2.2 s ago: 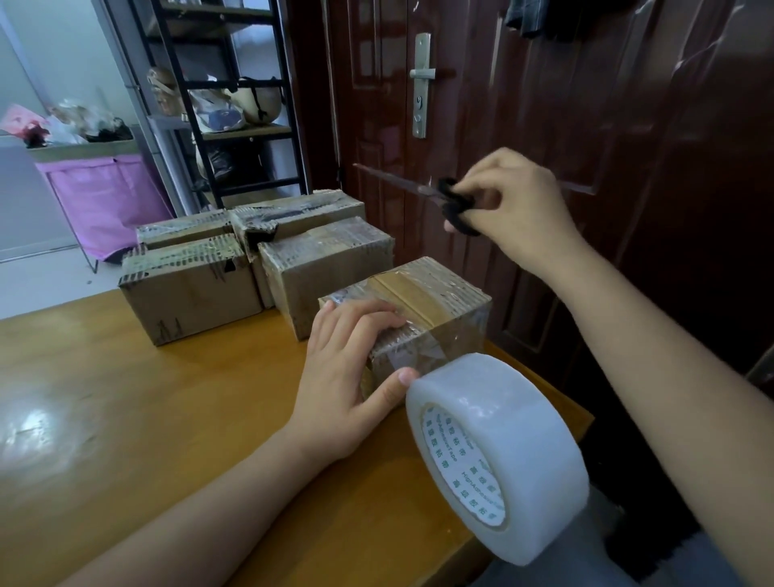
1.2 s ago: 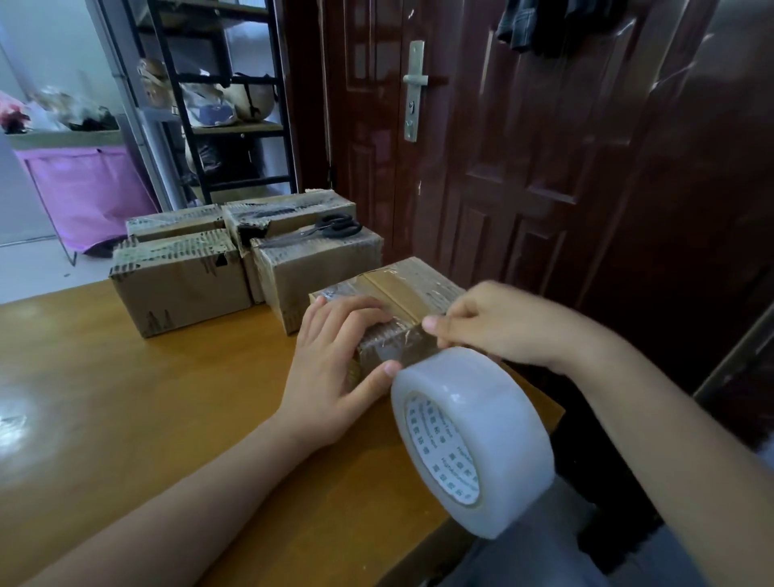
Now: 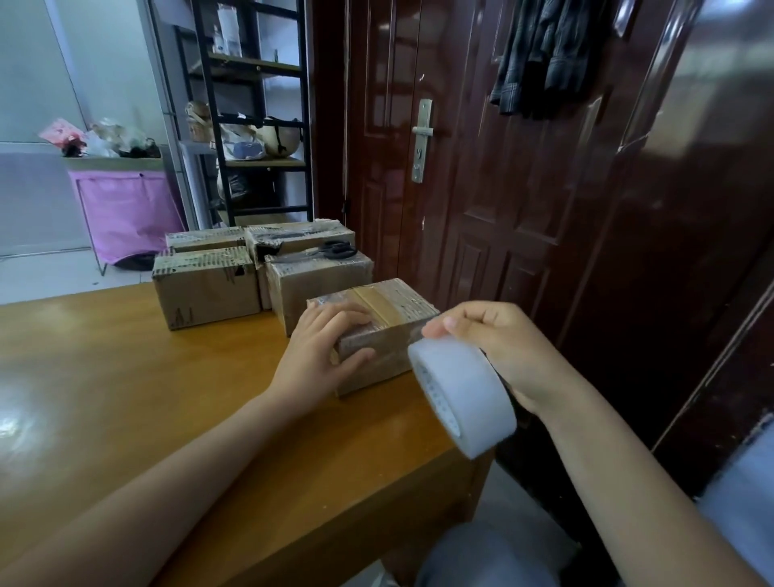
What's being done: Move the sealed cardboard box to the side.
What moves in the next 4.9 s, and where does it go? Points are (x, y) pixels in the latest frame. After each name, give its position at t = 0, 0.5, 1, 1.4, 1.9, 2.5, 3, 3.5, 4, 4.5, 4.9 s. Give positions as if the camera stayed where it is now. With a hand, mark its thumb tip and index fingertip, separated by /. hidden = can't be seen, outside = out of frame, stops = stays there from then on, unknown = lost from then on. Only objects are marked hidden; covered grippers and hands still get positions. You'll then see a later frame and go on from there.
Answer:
clear tape roll: (462, 395) (433, 411) stops
small box with brown tape stripe: (375, 330) (376, 327) (376, 329) (377, 322) (294, 345) (238, 331) (236, 323) (226, 341) stops
larger box with torn corner: (296, 238) (296, 238) (296, 238) (296, 238) (296, 238) (296, 238) (296, 238) (296, 238) (294, 236) (303, 235) (312, 211)
small box with printed top: (207, 287) (207, 287) (207, 287) (207, 287) (207, 287) (207, 287) (207, 287) (207, 287) (209, 263) (201, 249) (196, 225)
left hand: (375, 347)/(369, 322) (364, 341)/(363, 313) (334, 323)/(322, 282) (341, 329)/(320, 308) (265, 350)/(208, 305) (209, 339)/(205, 281) (223, 307)/(216, 268) (184, 226)/(152, 239) (189, 248)/(182, 276) (175, 225)/(173, 255) (164, 183)/(161, 212)
right hand: (441, 318)/(424, 337) (355, 424)/(344, 423) (453, 271)/(432, 276) (412, 308)/(409, 301) (331, 332)/(339, 303) (256, 305)/(220, 276) (240, 294)/(236, 281) (335, 194)/(337, 211) (324, 223)/(345, 230) (335, 228)/(356, 233) (349, 196)/(365, 206)

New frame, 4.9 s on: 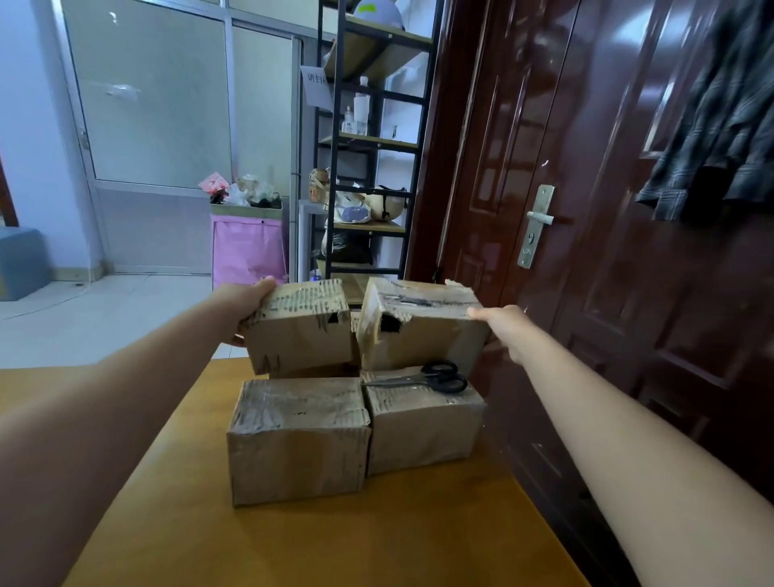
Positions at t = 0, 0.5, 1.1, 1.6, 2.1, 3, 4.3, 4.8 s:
larger box with torn corner: (420, 324) (467, 309) (508, 472) (496, 487) (458, 487) (431, 429) (427, 412) (463, 464)
small box with printed top: (299, 327) (315, 272) (312, 415) (306, 508) (293, 493) (312, 458) (303, 432) (280, 467)
left hand: (279, 281)/(269, 309) (296, 219)/(280, 254) (305, 324)/(291, 356) (295, 408)/(279, 453) (270, 422)/(245, 461) (357, 424)/(320, 375) (378, 399)/(355, 359) (420, 444)/(414, 383)
right hand: (465, 311)/(479, 320) (529, 271)/(535, 284) (591, 407)/(596, 429) (566, 435)/(573, 454) (522, 440)/(533, 449) (484, 396)/(497, 405) (501, 361)/(495, 385) (528, 410)/(522, 393)

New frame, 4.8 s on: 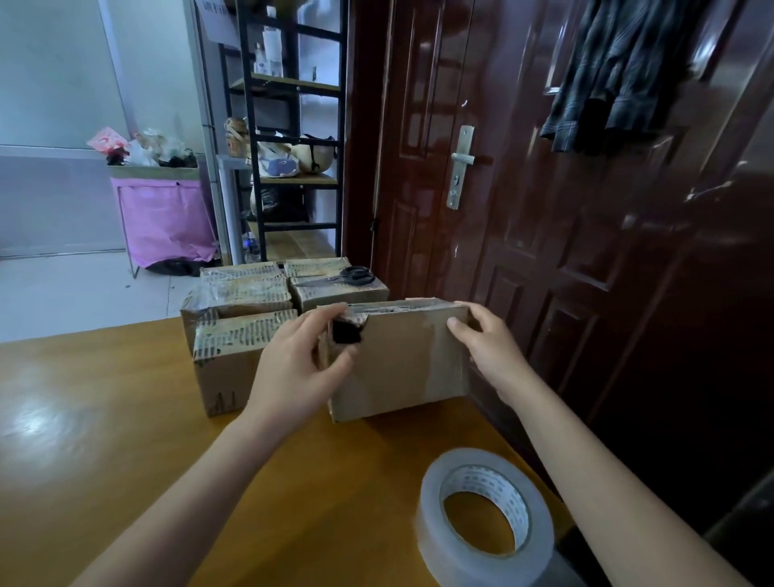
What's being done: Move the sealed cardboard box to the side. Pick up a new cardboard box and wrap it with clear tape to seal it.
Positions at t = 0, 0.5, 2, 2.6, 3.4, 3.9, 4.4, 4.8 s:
larger box with torn corner: (397, 359) (334, 391) (329, 455) (308, 437) (324, 438) (329, 439) stops
left hand: (357, 345)/(349, 300) (329, 345)/(310, 263) (320, 319)/(311, 313) (349, 388)/(332, 344) (391, 393)/(388, 352) (409, 401)/(398, 337) (400, 403)/(396, 355) (403, 409)/(403, 362)
right hand: (449, 315)/(444, 303) (401, 349)/(423, 377) (368, 360)/(382, 376) (345, 359)/(363, 338) (386, 356)/(396, 347) (404, 349)/(404, 356) (402, 359)/(395, 353) (400, 358)/(395, 372)

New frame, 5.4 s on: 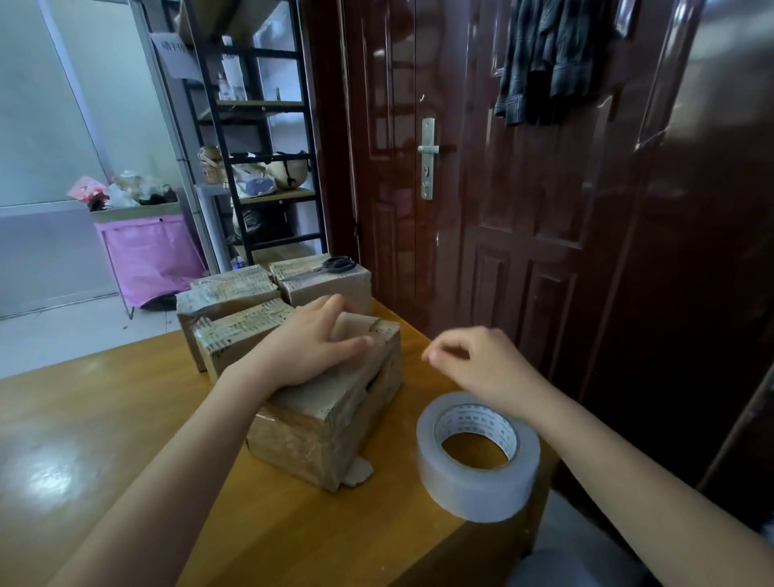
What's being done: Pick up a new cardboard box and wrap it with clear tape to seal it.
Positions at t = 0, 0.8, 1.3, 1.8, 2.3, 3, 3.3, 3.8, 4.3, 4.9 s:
clear tape roll: (478, 454) (596, 349) (622, 292) (514, 246) (573, 341) (558, 324) (547, 338) (525, 362) (544, 368) (531, 300)
larger box with torn corner: (327, 399) (402, 429) (435, 424) (435, 424) (435, 424) (435, 424) (435, 424) (435, 424) (435, 424) (436, 392)
left hand: (373, 337)/(354, 311) (438, 369)/(410, 342) (568, 262)/(525, 311) (429, 236)/(436, 264) (374, 281)/(360, 296) (322, 314)/(307, 336) (322, 338)/(307, 358) (370, 368)/(369, 377) (415, 302)/(393, 296) (434, 350)/(458, 337)
right hand: (424, 350)/(416, 364) (619, 343)/(591, 336) (624, 272)/(593, 274) (590, 210)/(535, 226) (513, 320)/(534, 318) (496, 283)/(554, 288) (486, 304)/(537, 304) (467, 333)/(505, 339) (483, 332)/(525, 339) (501, 249)/(495, 257)

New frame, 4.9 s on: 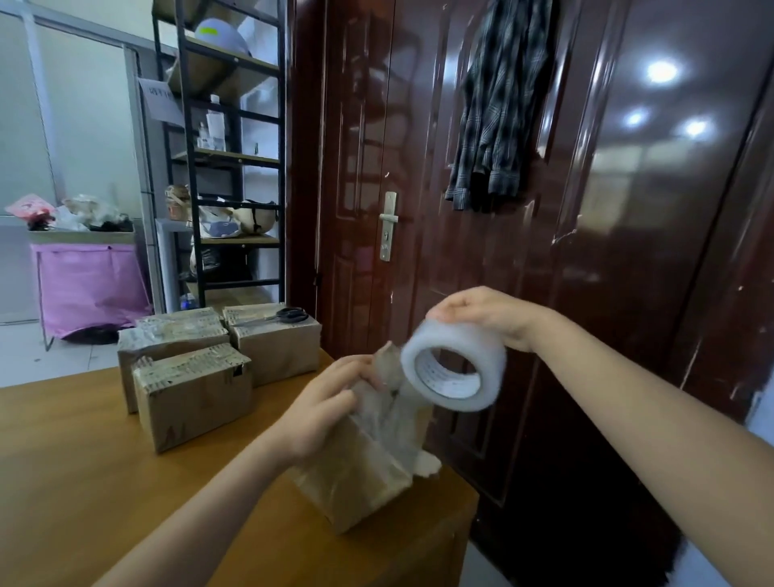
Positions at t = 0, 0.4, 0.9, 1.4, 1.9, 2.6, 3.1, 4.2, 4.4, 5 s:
clear tape roll: (453, 363) (351, 338) (377, 333) (559, 558) (507, 466) (480, 483) (466, 406) (459, 457) outside (514, 497)
larger box with torn corner: (363, 442) (335, 439) (336, 442) (333, 430) (313, 415) (320, 453) (329, 438) (315, 442) stops
left hand: (364, 402)/(387, 392) (321, 376)/(332, 384) (369, 420)/(348, 367) (365, 410)/(342, 370) (328, 371)/(319, 386) (371, 396)/(333, 397) (365, 387)/(352, 404) (365, 422)/(353, 357) (367, 420)/(358, 359) (342, 392)/(330, 392)
right hand: (429, 318)/(427, 324) (362, 328)/(359, 319) (394, 302)/(383, 321) (510, 474)/(543, 520) (458, 395)/(506, 421) (427, 415)/(469, 438) (454, 361)/(441, 372) (465, 423)/(454, 452) (504, 508)/(557, 566) (469, 429)/(531, 455)

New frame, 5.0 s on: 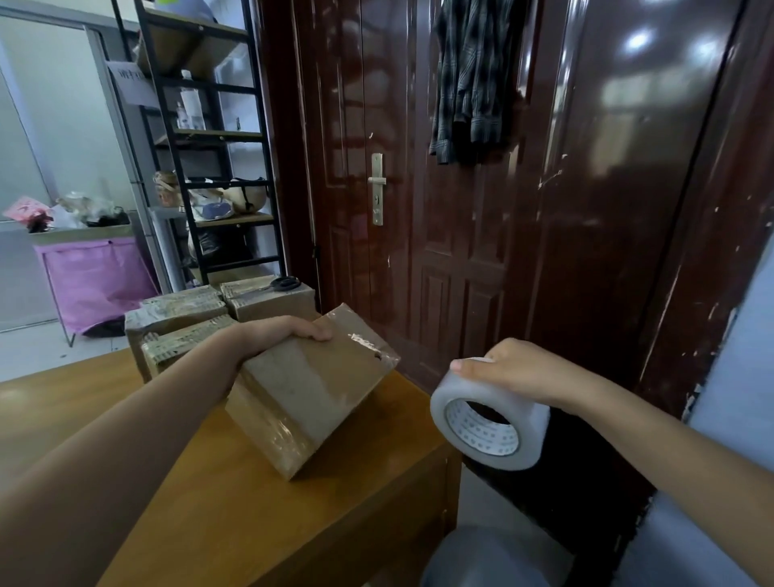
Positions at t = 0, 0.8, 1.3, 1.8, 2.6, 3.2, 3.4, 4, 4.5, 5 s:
clear tape roll: (489, 418) (463, 420) (452, 346) (403, 313) (503, 514) (496, 421) (474, 422) (460, 418) (440, 334) (402, 309)
larger box with torn corner: (312, 387) (316, 415) (328, 389) (326, 388) (332, 386) (327, 387) (323, 388) (331, 401) (334, 396) (334, 390)
left hand: (331, 344)/(323, 348) (370, 357)/(345, 343) (365, 327)/(352, 353) (353, 320)/(341, 324) (369, 366)/(354, 313) (354, 350)/(341, 363) (349, 350)/(336, 350) (378, 357)/(352, 341) (364, 353)/(364, 361) (391, 368)/(361, 311)
right hand: (446, 364)/(502, 381) (421, 369)/(474, 382) (455, 308)/(444, 326) (411, 263)/(398, 299) (466, 421)/(491, 475) (469, 371)/(497, 399) (450, 376)/(481, 400) (441, 376)/(451, 405) (446, 300)/(433, 314) (413, 303)/(398, 297)

